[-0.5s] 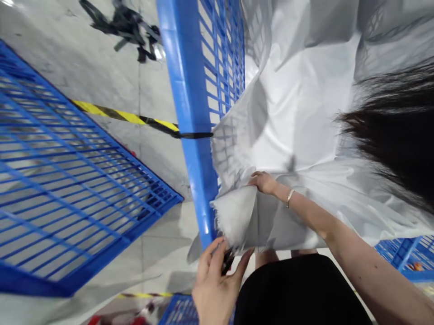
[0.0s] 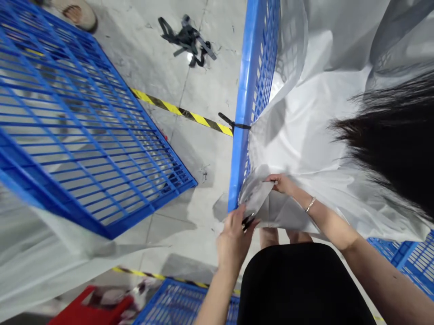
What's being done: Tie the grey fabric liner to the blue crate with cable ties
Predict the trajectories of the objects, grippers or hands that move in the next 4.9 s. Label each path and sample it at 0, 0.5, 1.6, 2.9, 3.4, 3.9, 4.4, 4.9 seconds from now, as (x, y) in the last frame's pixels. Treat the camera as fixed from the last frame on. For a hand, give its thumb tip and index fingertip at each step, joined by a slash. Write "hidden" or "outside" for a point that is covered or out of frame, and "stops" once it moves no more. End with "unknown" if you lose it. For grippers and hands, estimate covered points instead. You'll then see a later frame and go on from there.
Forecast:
grey fabric liner: (319, 126) (325, 116) (333, 120) (335, 117) (329, 116) (335, 111) (332, 89) (332, 89)
red-handled scissors: (247, 223) (233, 207) (237, 209) (228, 203) (213, 206) (213, 205) (213, 166) (220, 154)
black tie strap: (234, 124) (234, 124) (234, 124) (234, 124) (234, 124) (234, 124) (233, 128) (226, 130)
left hand: (252, 217)/(247, 206) (257, 204)/(251, 184) (251, 202)/(247, 195) (244, 199)/(241, 193) (239, 208)/(239, 193) (227, 212)/(238, 199) (222, 144)/(223, 140) (231, 138)/(229, 137)
right hand: (269, 189)/(266, 188) (281, 181)/(279, 179) (276, 172)/(265, 173) (264, 156)/(257, 153) (264, 158)/(260, 156) (260, 153)/(258, 150) (240, 146)/(250, 135) (238, 139)/(234, 131)

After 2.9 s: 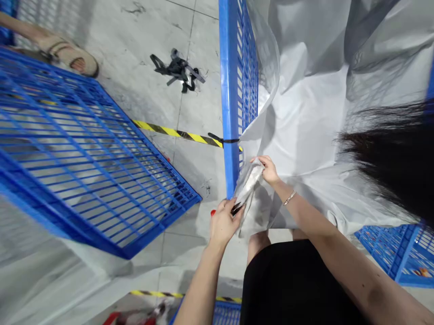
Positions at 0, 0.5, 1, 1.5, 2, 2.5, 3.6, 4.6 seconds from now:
grey fabric liner: (315, 117) (309, 117) (313, 113) (306, 94) stops
red-handled scissors: (227, 210) (214, 215) (214, 215) (208, 179) (212, 168) (207, 171) hidden (206, 165)
black tie strap: (224, 140) (224, 140) (224, 140) (220, 143) (214, 147) (212, 146) (210, 144) (202, 133)
left hand: (241, 205)/(238, 200) (237, 214)/(237, 201) (228, 219)/(237, 206) (213, 158)/(214, 155) (220, 152)/(219, 152) (212, 145)/(215, 153) unknown
right hand: (256, 163)/(249, 161) (256, 165)/(251, 163) (250, 161)/(249, 158) (230, 158)/(238, 146) (227, 152)/(223, 145) (228, 150)/(225, 149) (228, 151)/(227, 149) (228, 153)/(227, 145)

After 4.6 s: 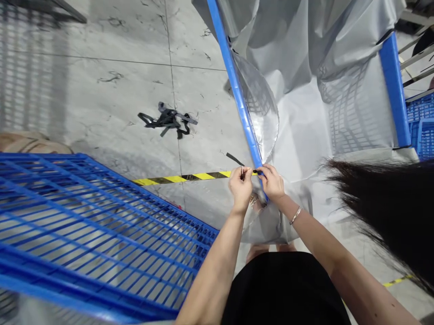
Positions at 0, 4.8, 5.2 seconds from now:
grey fabric liner: (302, 108) (325, 131) (318, 131)
red-handled scissors: (252, 191) (266, 182) (263, 197)
left hand: (247, 169)/(246, 172) (268, 186)/(265, 191) (267, 197)/(264, 202)
right hand: (261, 176)/(256, 170) (289, 175)/(287, 172) (268, 175)/(270, 170)

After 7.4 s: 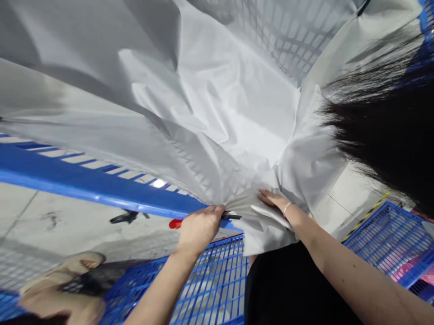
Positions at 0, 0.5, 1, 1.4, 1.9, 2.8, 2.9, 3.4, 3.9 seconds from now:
grey fabric liner: (234, 99) (232, 106) (218, 99) (217, 96) (216, 97) (219, 101) (219, 100) (207, 87) (210, 90)
red-handled scissors: (200, 220) (205, 217) (194, 219) (207, 214) (188, 207) (189, 208) (188, 209) (192, 211) (192, 210)
left hand: (214, 216)/(221, 214) (220, 213)/(224, 213) (203, 213)/(205, 207) (213, 211)/(215, 205) (212, 200)/(214, 196) (219, 200)/(220, 197) (219, 201)/(220, 198) (218, 206)/(222, 206) (220, 205)/(222, 203)

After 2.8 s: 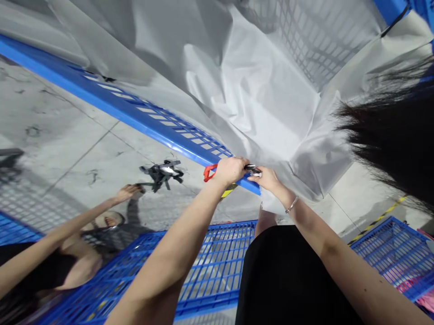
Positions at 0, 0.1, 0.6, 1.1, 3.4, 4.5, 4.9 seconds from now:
grey fabric liner: (261, 90) (261, 90) (254, 79) (256, 82) (267, 87) hidden hidden
red-handled scissors: (224, 171) (223, 172) (225, 174) (225, 173) (232, 179) (254, 192) (267, 192)
left hand: (247, 169)/(246, 169) (246, 170)/(246, 170) (246, 174)/(247, 176) (246, 173)/(246, 174) (251, 170)/(250, 170) (257, 170)/(260, 175) (267, 175)/(269, 173)
right hand: (249, 179)/(252, 173) (253, 179)/(252, 174) (259, 181)/(254, 182) (257, 180)/(253, 179) (261, 171)/(261, 169) unknown

